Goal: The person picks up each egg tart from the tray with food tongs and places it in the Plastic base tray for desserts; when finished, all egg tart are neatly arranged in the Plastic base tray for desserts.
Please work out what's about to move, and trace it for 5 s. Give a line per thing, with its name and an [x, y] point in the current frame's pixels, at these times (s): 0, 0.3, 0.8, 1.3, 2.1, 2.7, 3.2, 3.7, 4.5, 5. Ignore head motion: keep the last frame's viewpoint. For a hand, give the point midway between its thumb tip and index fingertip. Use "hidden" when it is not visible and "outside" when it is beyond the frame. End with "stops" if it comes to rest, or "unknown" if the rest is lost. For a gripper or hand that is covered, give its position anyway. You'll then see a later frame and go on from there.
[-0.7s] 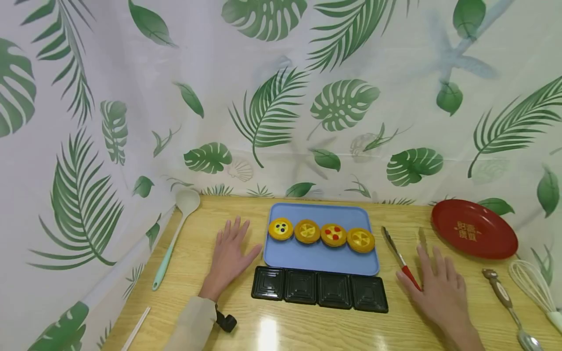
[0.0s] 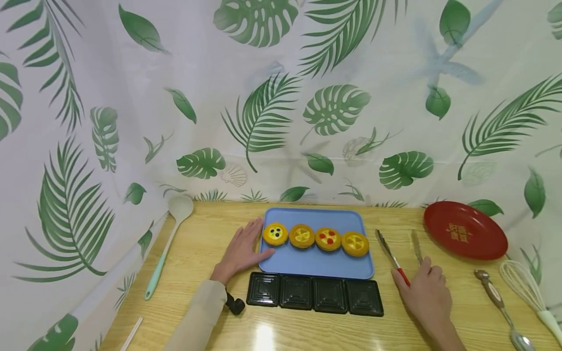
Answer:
red-handled metal tongs: [397, 266] [398, 265] [406, 262] [380, 274] [375, 271] [376, 272] [375, 272] [379, 270] [315, 299] [293, 307]
egg tart with yellow fruit chunks: [355, 244] [355, 244] [355, 244] [355, 244] [355, 244] [356, 243] [356, 243] [359, 239] [288, 274] [264, 285]
right hand: [407, 262] [407, 267] [413, 255] [390, 266] [385, 264] [385, 263] [383, 263] [384, 262] [327, 284] [305, 291]

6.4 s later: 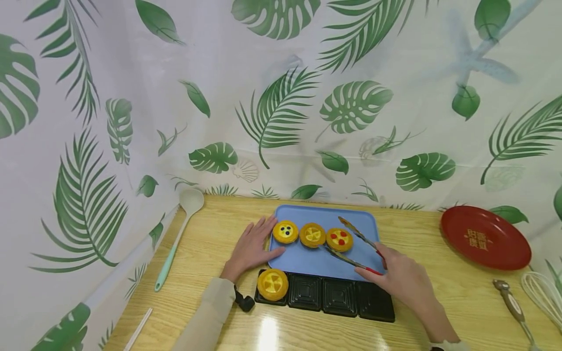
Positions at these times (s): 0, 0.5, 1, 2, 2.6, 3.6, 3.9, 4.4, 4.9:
red-handled metal tongs: [354, 263] [359, 263] [359, 262] [359, 263] [357, 263] [357, 261] [357, 260] [355, 260] [343, 287]
egg tart with red berries: [339, 239] [339, 239] [339, 239] [339, 239] [339, 239] [339, 240] [341, 237] [336, 235] [315, 262]
right hand: [365, 251] [370, 251] [370, 253] [370, 252] [369, 255] [369, 255] [371, 253] [368, 254] [355, 274]

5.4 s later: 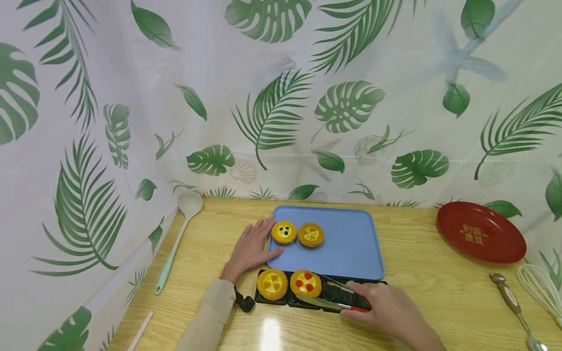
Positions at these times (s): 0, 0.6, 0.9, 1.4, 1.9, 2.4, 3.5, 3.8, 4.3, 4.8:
red-handled metal tongs: [334, 305] [331, 306] [331, 308] [342, 296] [345, 273] [338, 262] [333, 257] stops
right hand: [346, 291] [345, 291] [345, 291] [349, 278] [356, 263] [350, 250] [344, 246] stops

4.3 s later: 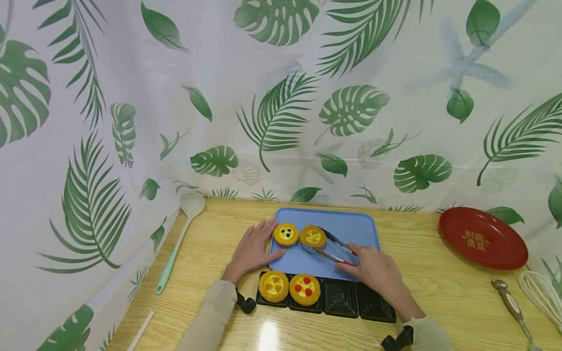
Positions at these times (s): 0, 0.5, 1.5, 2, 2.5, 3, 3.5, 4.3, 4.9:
red-handled metal tongs: [334, 259] [334, 259] [362, 289] [373, 318] [372, 320] [367, 305] [348, 274] [321, 255] [314, 252]
darker egg tart with yellow slices: [313, 237] [313, 237] [333, 260] [343, 293] stops
right hand: [345, 250] [346, 252] [369, 275] [384, 310] [382, 308] [376, 287] [360, 265] [334, 247] [326, 246]

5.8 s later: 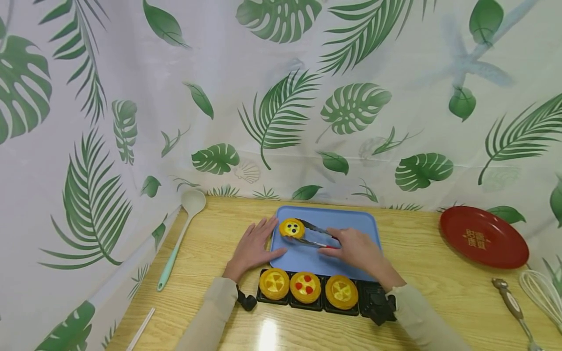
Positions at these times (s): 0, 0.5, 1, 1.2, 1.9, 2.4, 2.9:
red-handled metal tongs: [315, 246] [326, 247] [352, 260] [364, 273] [411, 327] [411, 333] [418, 311]
egg tart with blueberries: [292, 229] [302, 228] [324, 235] [337, 247] [379, 292] [377, 296] [378, 297]
right hand: [328, 239] [339, 243] [362, 253] [375, 263] [419, 313] [418, 317] [425, 307]

